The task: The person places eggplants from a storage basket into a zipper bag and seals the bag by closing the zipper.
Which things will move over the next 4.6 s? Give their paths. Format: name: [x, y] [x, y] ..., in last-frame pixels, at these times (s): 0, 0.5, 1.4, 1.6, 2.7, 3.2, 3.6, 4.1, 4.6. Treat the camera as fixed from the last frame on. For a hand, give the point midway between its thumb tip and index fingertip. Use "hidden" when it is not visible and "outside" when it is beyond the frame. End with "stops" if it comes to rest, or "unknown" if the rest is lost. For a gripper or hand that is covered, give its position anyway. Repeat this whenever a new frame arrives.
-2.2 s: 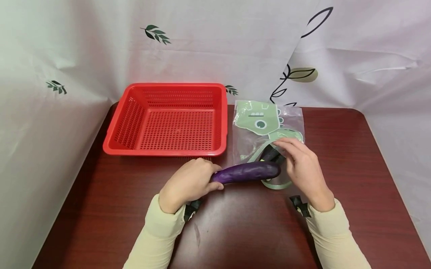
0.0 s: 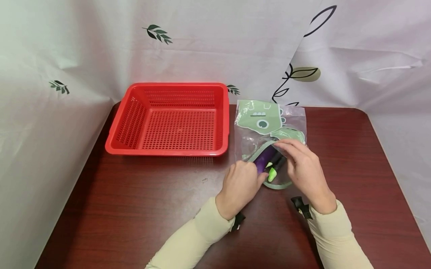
long purple eggplant: [265, 158] [267, 155] [269, 153] [269, 151] [269, 141] [268, 140] [261, 139] stops
left hand: [259, 178] [260, 177] [267, 171] [267, 170] [273, 166] [273, 168] [263, 177] [239, 172] [231, 175]
right hand: [280, 149] [280, 148] [282, 148] [282, 148] [283, 148] [282, 149] [285, 154] [289, 166] [302, 183]

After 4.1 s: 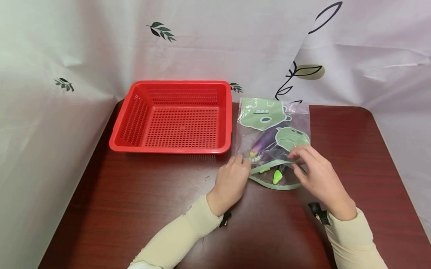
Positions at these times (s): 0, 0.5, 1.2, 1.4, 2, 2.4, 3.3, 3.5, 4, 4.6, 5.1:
left hand: [241, 170] [233, 173] [237, 169] [244, 162] [246, 156] [245, 157] [243, 159] stops
right hand: [292, 164] [305, 181] [325, 172] [323, 165] [294, 151] [257, 155] [248, 159] [249, 159] [251, 158] [254, 157] [258, 156]

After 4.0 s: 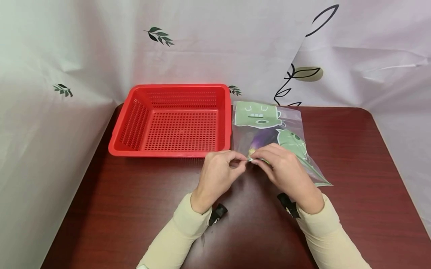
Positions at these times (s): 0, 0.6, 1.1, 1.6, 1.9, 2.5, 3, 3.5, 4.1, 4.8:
left hand: [243, 162] [241, 162] [241, 162] [240, 161] [239, 160] [237, 160] stops
right hand: [250, 161] [254, 160] [257, 159] [259, 158] [262, 157] [265, 155] [267, 155] [270, 154] [273, 155] [276, 154]

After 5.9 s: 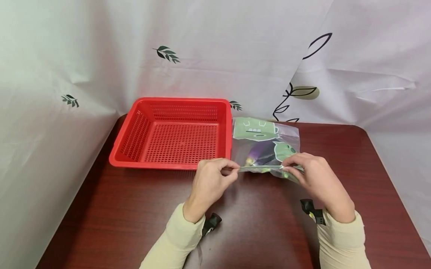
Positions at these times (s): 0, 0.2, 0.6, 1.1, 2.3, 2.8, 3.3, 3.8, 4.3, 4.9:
right hand: [282, 170] [283, 170] [285, 171] [287, 171] [293, 171] [297, 171] [299, 172] [303, 172] [306, 172] [309, 173]

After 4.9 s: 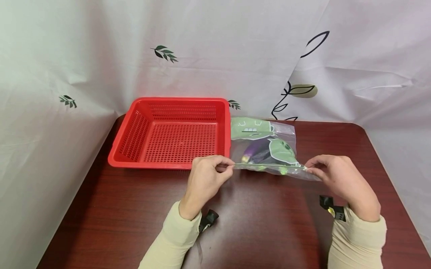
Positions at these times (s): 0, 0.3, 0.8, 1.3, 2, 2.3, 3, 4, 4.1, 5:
clear zipper bag with green cartoon print: [266, 148] [266, 148] [266, 148] [266, 148] [266, 148] [266, 148] [267, 148] [266, 152] [266, 152] [268, 158]
left hand: [229, 167] [228, 167] [228, 166] [229, 166] [228, 166] [229, 166] [229, 166] [228, 173] [227, 175] [225, 195]
right hand: [307, 171] [309, 171] [311, 172] [314, 172] [316, 172] [316, 172] [322, 173] [325, 180] [324, 182] [322, 203]

